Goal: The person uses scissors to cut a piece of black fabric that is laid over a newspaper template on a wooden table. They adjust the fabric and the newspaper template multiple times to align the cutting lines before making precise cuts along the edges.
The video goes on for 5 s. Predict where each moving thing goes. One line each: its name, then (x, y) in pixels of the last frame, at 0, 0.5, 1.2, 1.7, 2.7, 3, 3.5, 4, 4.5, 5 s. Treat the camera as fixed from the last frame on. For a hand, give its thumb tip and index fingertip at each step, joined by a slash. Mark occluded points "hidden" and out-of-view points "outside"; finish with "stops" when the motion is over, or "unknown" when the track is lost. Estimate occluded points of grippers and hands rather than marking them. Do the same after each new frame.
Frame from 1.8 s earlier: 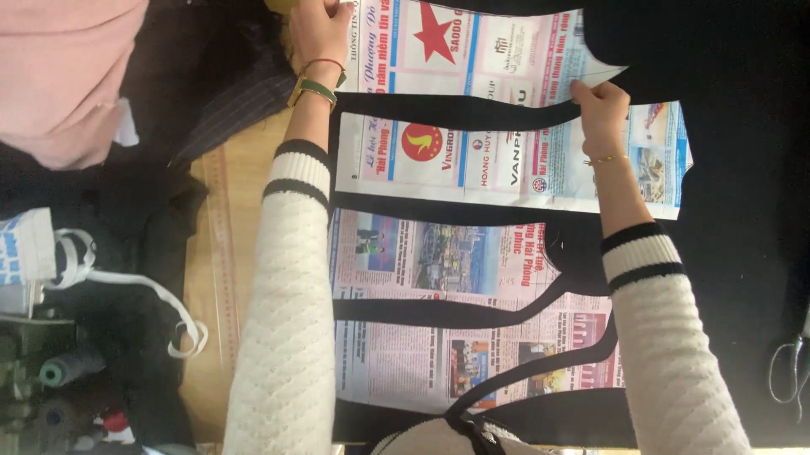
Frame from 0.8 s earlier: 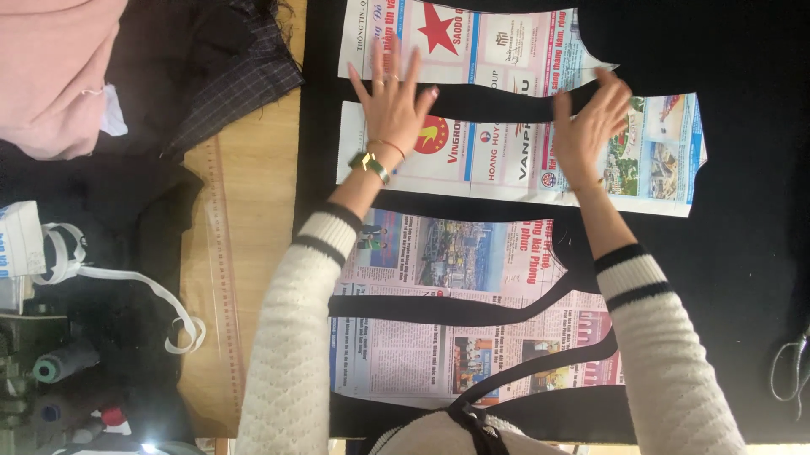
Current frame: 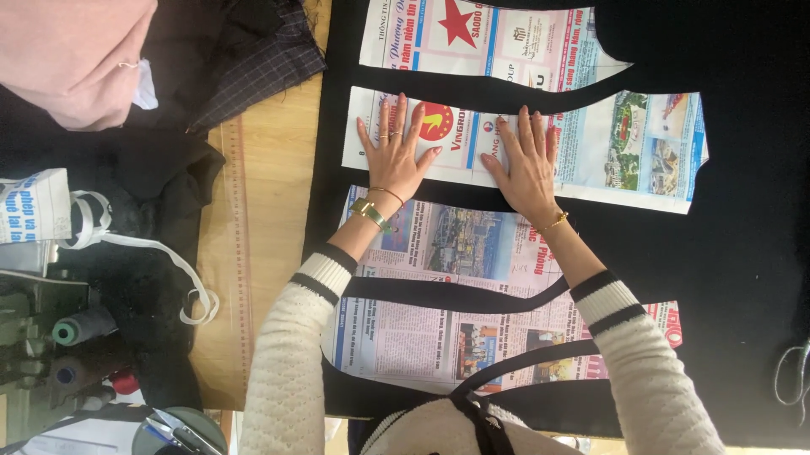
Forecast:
right hand: (484, 155)/(499, 120) (485, 136)/(503, 100) (465, 108)/(481, 73) (468, 111)/(484, 74) (469, 107)/(485, 75) (472, 106)/(488, 73) (480, 110)/(494, 79) (480, 112)/(498, 81) (478, 108)/(497, 77) (486, 105)/(504, 75)

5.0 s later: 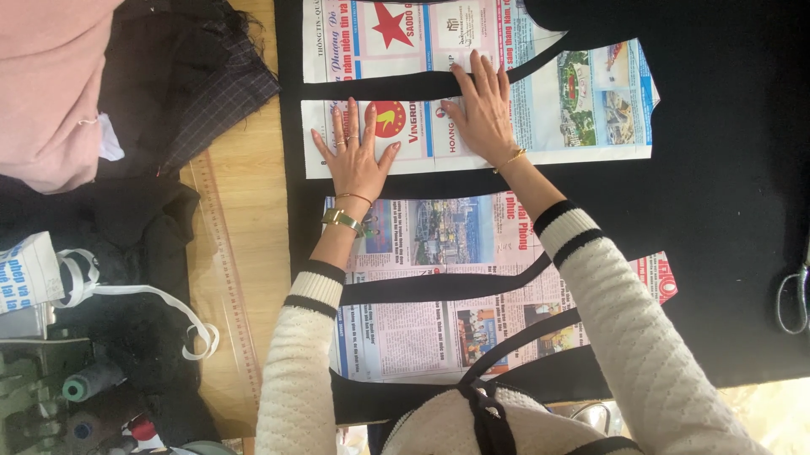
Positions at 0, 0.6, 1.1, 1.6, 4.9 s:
newspaper pattern piece with red star: (425, 35) (444, 27) stops
left hand: (398, 142)/(372, 103) (397, 143)/(367, 105) (480, 283)/(456, 236) (596, 369)/(578, 317) (639, 362)/(621, 332)
right hand: (442, 98)/(452, 66) (451, 140)/(458, 103) (544, 327)/(560, 295) (606, 356)/(629, 321) (800, 107)/outside

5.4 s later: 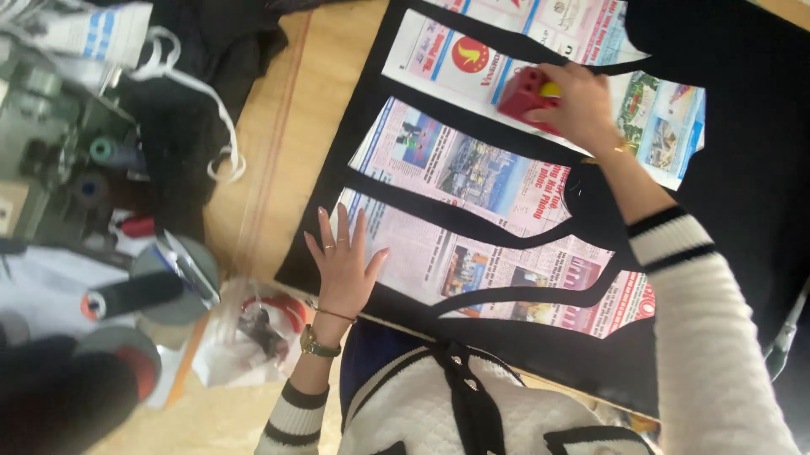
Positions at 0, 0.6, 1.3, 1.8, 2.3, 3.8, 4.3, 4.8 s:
red tape dispenser with yellow tape: (537, 99) (521, 90) (518, 88) (518, 88) (518, 87) (521, 92) (522, 92) (530, 103)
left hand: (389, 248)/(364, 209) (419, 99)/(415, 63) (378, 73)/(383, 51) (382, 78)/(372, 69) (382, 68)/(373, 42) (397, 70)/(384, 42) (423, 69)/(420, 40) (468, 91)/(459, 47)
right hand: (528, 115)/(540, 70) (507, 98)/(519, 57) (505, 96)/(517, 54) (505, 96)/(518, 56) (506, 97)/(518, 57) (508, 100)/(524, 58) (508, 99)/(524, 57) (537, 94)/(565, 55)

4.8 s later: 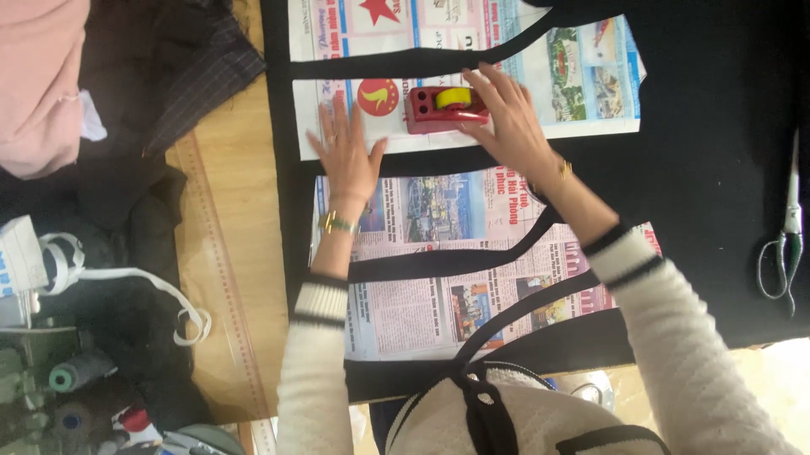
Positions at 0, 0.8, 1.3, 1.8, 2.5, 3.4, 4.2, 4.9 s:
left hand: (387, 136)/(356, 100) (523, 373)/(502, 328) (597, 426)/(577, 381) (531, 429)/(498, 398) (323, 367)/(294, 365) (338, 397)/(313, 383) (370, 383)/(345, 359) (369, 377)/(348, 353)
right hand: (456, 122)/(466, 73) (627, 332)/(650, 301) (657, 383)/(674, 350) (609, 411)/(619, 381) (441, 435)/(440, 406) (425, 395)/(422, 363) (421, 391)/(417, 358) (510, 362)/(520, 337)

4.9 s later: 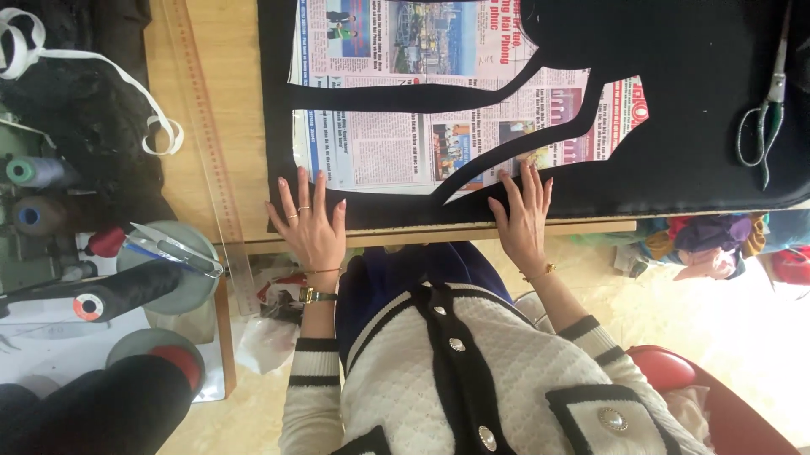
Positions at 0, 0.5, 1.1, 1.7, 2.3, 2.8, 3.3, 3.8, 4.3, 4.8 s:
right hand: (488, 199)/(500, 172) (485, 200)/(495, 173) (485, 202)/(497, 176) (476, 196)/(488, 168) (489, 192)/(505, 167) (491, 191)/(507, 168) (414, 106)/(417, 74) (398, 97)/(399, 67) stops

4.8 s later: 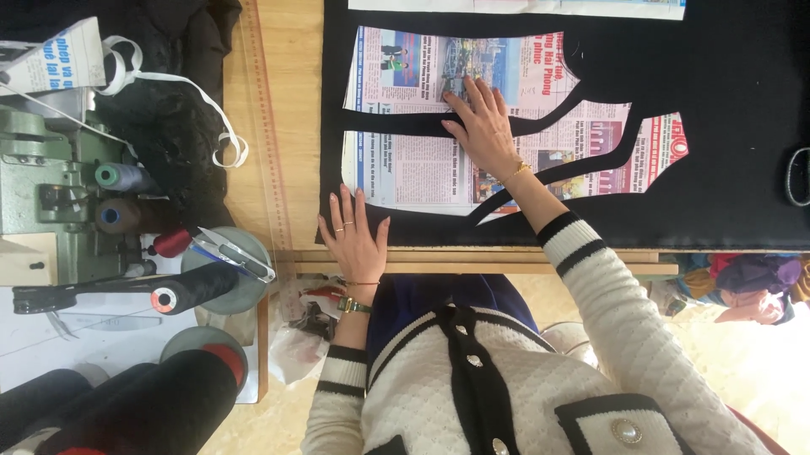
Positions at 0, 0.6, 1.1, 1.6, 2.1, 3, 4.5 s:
left hand: (387, 217)/(360, 189) (389, 219)/(358, 190) (389, 221)/(354, 193) (386, 220)/(349, 192) (149, 197)/(85, 207) (472, 280)/(478, 268) (528, 225)/(545, 215)
right hand: (444, 119)/(446, 95) (524, 68)/(534, 40) (582, 77)/(588, 49) unknown

